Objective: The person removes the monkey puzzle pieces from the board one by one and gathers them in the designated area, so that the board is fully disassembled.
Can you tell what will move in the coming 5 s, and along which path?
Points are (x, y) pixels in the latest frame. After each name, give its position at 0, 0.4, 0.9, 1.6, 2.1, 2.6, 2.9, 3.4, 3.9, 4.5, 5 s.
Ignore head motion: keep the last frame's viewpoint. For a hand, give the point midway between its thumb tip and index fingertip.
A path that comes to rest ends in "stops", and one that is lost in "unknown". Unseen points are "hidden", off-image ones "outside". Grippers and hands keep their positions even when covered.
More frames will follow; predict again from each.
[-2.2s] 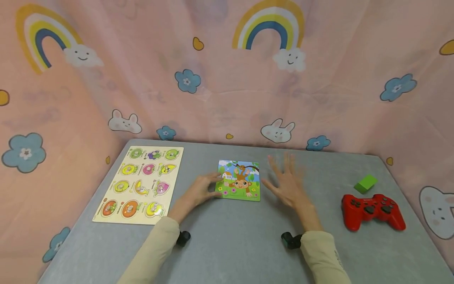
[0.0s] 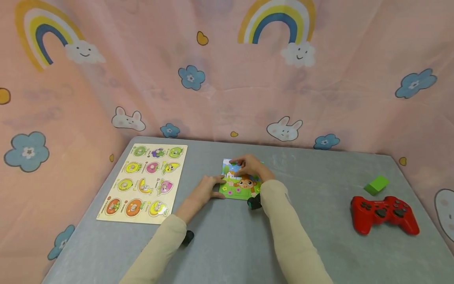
sky and tree corner puzzle piece: (231, 166) (232, 166) (232, 165) (234, 165) (233, 166) (233, 165) (235, 165) (241, 166) (252, 167) (268, 168) (274, 167)
right hand: (238, 168) (237, 168) (237, 167) (237, 167) (237, 167) (241, 164) (243, 164) (250, 165) (262, 166) (279, 167) (285, 167)

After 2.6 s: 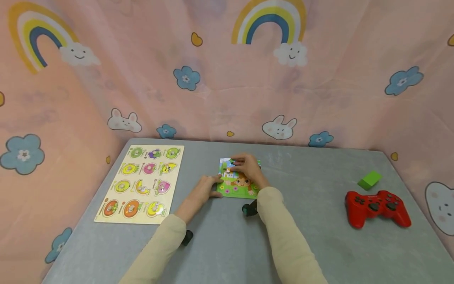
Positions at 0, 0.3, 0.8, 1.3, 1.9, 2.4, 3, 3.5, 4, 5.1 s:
sky and tree corner puzzle piece: (230, 164) (231, 164) (237, 165) (249, 165) (264, 166) (270, 166) stops
right hand: (237, 163) (239, 163) (247, 164) (258, 164) (275, 164) (281, 165) (279, 167) (282, 164) (278, 161) (252, 163)

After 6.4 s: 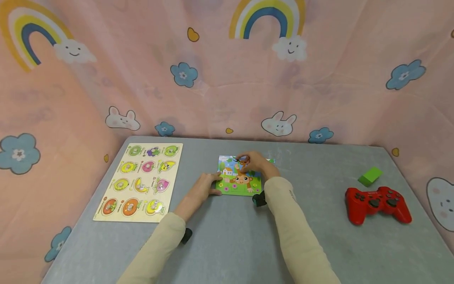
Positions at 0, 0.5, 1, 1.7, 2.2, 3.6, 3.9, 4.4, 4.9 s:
branch and monkey tail puzzle piece: (239, 163) (239, 163) (241, 162) (242, 160) (245, 161) (259, 162) (265, 162) (277, 162) (284, 163)
right hand: (242, 165) (245, 165) (244, 164) (248, 161) (254, 162) (270, 161) (275, 162) (286, 162) (295, 162)

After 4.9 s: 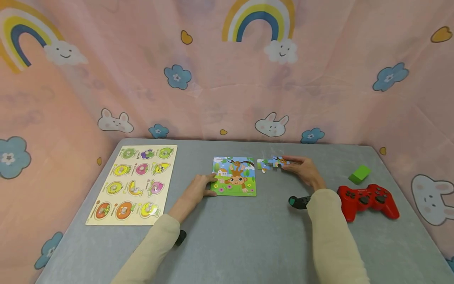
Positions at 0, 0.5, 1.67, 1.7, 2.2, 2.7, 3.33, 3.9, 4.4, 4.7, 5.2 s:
right hand: (288, 162) (289, 163) (290, 164) (290, 164) (295, 159) (284, 160) (264, 164) (254, 166) stops

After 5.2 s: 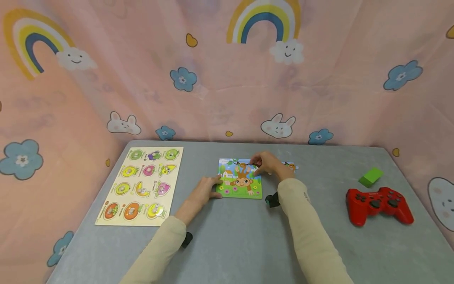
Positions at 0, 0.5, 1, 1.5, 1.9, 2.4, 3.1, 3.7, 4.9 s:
curved branch corner puzzle piece: (252, 167) (252, 167) (253, 166) (252, 166) (251, 165) (255, 166) (265, 168) (276, 166) (298, 165)
right hand: (258, 169) (257, 168) (257, 168) (256, 166) (257, 165) (262, 164) (274, 165) (286, 164) (307, 163)

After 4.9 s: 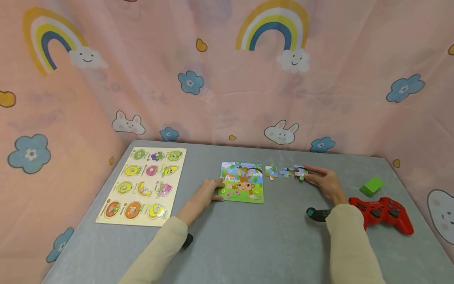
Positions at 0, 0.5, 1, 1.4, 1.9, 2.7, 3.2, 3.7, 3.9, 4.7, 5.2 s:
curved branch corner puzzle piece: (300, 172) (308, 173) stops
right hand: (309, 170) (316, 172) (319, 172) (317, 173) (317, 173) (319, 166) (297, 164) (269, 168) (258, 170) (240, 178) (237, 179)

